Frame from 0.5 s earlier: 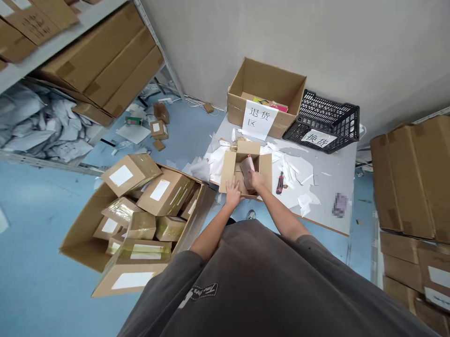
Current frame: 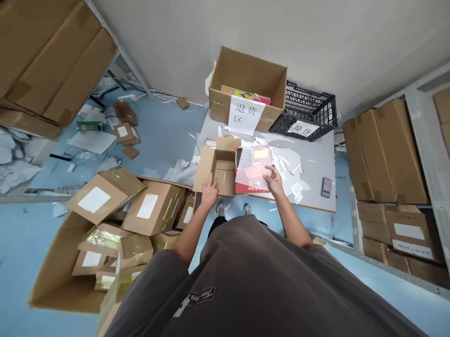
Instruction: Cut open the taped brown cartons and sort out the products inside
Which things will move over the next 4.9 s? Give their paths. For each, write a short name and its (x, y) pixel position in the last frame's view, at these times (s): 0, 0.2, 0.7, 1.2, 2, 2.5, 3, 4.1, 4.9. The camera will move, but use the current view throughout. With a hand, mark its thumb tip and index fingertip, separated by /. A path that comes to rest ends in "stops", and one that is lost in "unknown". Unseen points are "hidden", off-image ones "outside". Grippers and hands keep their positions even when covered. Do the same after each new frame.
red book: (253, 169) (265, 174) (258, 179) (259, 178) (260, 178) (256, 178) (257, 179) (282, 151) (282, 148)
translucent wrapping sleeve: (253, 166) (264, 171) (254, 178) (254, 179) (277, 178) (261, 182) stops
red and black utility knife: (275, 173) (275, 173) (275, 173) (281, 177) (293, 180) stops
left hand: (221, 198)/(219, 195) (217, 198)/(215, 197) (231, 191)/(228, 182) (256, 193)/(253, 182) (280, 191)/(282, 189) (256, 195)/(251, 184) (250, 183)/(248, 183) (296, 174)/(287, 155) (281, 161)/(270, 145)
right hand: (264, 176)/(264, 168) (273, 178)/(275, 175) (266, 184)/(266, 181) (278, 184)/(280, 181) unknown

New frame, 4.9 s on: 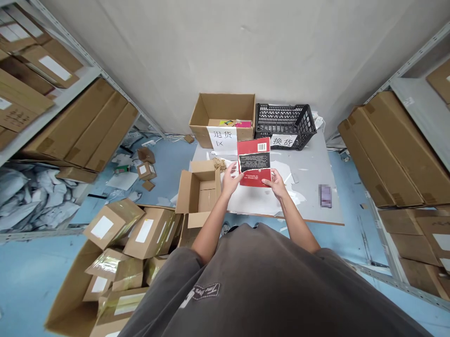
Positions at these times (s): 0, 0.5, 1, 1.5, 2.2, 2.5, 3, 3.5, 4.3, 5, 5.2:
open brown carton: (200, 192) (200, 192) (200, 192) (200, 192) (200, 192) (200, 192) (200, 192) (200, 192) (200, 192) (209, 191) (211, 188)
red book: (254, 162) (252, 162) (256, 161) (247, 140) (235, 121) stops
translucent wrapping sleeve: (250, 198) (250, 198) (250, 198) (250, 198) (250, 198) (250, 198) (250, 198) (266, 187) (219, 184) (207, 192) (207, 192)
left hand: (247, 174)/(238, 162) (246, 176)/(241, 155) (248, 175)/(243, 156) (234, 143)/(228, 131) (223, 112)/(215, 107) (226, 119)/(221, 114) (247, 182)/(240, 175) (248, 209)/(250, 207) (224, 202)/(219, 191) (196, 219)/(198, 212) (197, 214)/(199, 213)
right hand: (261, 180)/(265, 172) (261, 178)/(267, 165) (275, 177)/(275, 165) (259, 146)/(262, 137) (252, 117)/(255, 115) (255, 127)/(257, 125) (269, 184)/(271, 179) (270, 209)/(269, 204) (232, 188)/(235, 184) (215, 219)/(216, 205) (219, 218)/(221, 207)

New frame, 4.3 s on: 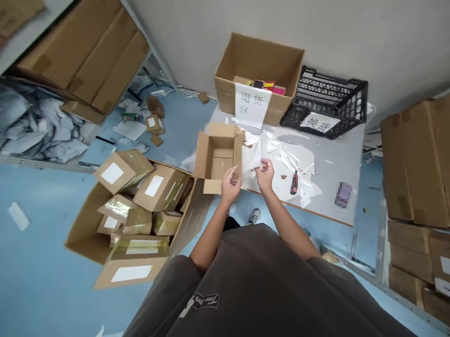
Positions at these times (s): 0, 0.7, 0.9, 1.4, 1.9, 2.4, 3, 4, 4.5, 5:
open brown carton: (219, 157) (229, 163) (231, 161) (277, 159) (367, 255) (318, 228) stops
translucent wrapping sleeve: (250, 159) (220, 162) (220, 162) (220, 162) (220, 162) hidden hidden hidden hidden hidden
small brown carton with yellowish tape: (131, 262) (131, 262) (131, 262) (131, 262) (131, 262) (131, 262) (131, 262) (133, 262) (103, 236) (245, 157)
left hand: (241, 178)/(237, 165) (204, 187)/(207, 181) (206, 183)/(209, 182) (255, 190)/(254, 191) (357, 272)/(369, 273) (334, 233)/(346, 221) (195, 229)/(181, 216) (136, 276)/(116, 272) (110, 255)/(83, 252) (235, 172)/(234, 159)
right hand: (253, 165)/(256, 161) (224, 191)/(227, 178) (228, 191)/(231, 181) (272, 202)/(281, 191) (364, 297)/(385, 300) (363, 244)/(383, 237) (229, 204)/(225, 186) (144, 262)/(130, 253) (127, 244)/(108, 230) (250, 173)/(253, 155)

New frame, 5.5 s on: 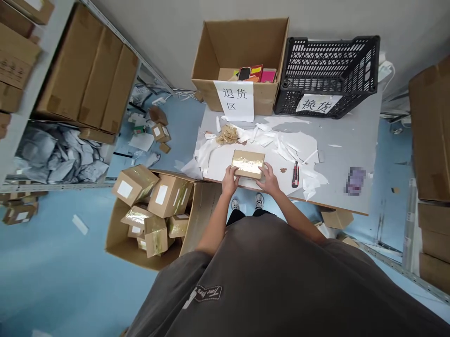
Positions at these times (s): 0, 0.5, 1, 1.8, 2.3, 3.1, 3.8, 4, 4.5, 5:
small brown carton with yellowish tape: (247, 165) (244, 164) (239, 147) (242, 154) (241, 163) (246, 164) (247, 163) (246, 156) (246, 155) (243, 166)
left hand: (237, 177)/(237, 168) (233, 169)/(229, 164) (234, 167)/(235, 163) (234, 168)/(233, 159) (237, 162)/(234, 151) (241, 167)/(241, 154) (236, 169)/(235, 156) (241, 158)/(240, 148) (238, 169)/(233, 157) (237, 171)/(235, 154)
right hand: (256, 180)/(256, 167) (246, 164)/(252, 143) (244, 169)/(250, 151) (246, 169)/(250, 157) (246, 159)/(250, 149) (251, 162)/(253, 151) (256, 169)/(257, 157) (253, 158)/(255, 147) (252, 172)/(255, 157) (248, 165)/(251, 151)

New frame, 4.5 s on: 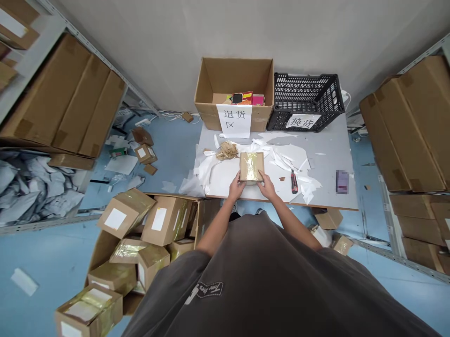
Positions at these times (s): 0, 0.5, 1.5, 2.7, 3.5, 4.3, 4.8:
red and black utility knife: (294, 182) (294, 182) (292, 180) hidden hidden (280, 175) (282, 183)
small brown carton with yellowish tape: (252, 168) (248, 179) (254, 175) (255, 175) (258, 174) (260, 178) (256, 184)
left hand: (246, 182)/(239, 170) (244, 184)/(239, 168) (252, 189)/(241, 166) (258, 187)/(246, 167) (258, 186)/(245, 166) (264, 196)/(271, 185) (261, 200)/(266, 186)
right hand: (260, 183)/(261, 169) (254, 177)/(255, 163) (291, 181)/(293, 180) (250, 172)/(252, 166) (274, 199)/(271, 192) (271, 183)/(280, 177) (278, 180)/(278, 179)

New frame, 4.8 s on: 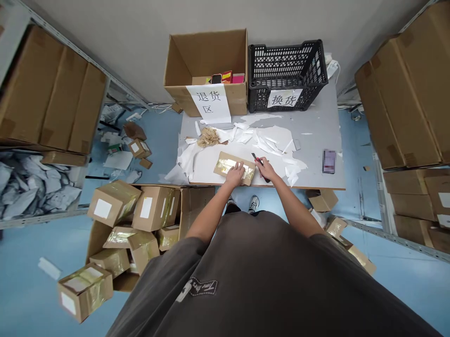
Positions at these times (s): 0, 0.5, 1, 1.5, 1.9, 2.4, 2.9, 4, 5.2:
red and black utility knife: (259, 166) (263, 180) (262, 189) (263, 181) (260, 176) (269, 173) (254, 155) (260, 159) (265, 185)
left hand: (240, 184)/(245, 170) (241, 183)/(244, 164) (240, 184)/(245, 166) (245, 173)/(242, 158) (242, 171)/(241, 162) (243, 171)/(242, 163) (230, 172)/(228, 163) (239, 180)/(244, 166) (246, 181)/(244, 167)
right hand: (255, 162)/(256, 162) (258, 177)/(257, 178) (254, 184)/(257, 187) (261, 178)/(259, 181) (256, 177)/(256, 173) (263, 173)/(268, 171) (243, 157)/(251, 153) (255, 157)/(259, 158) (251, 178)/(259, 181)

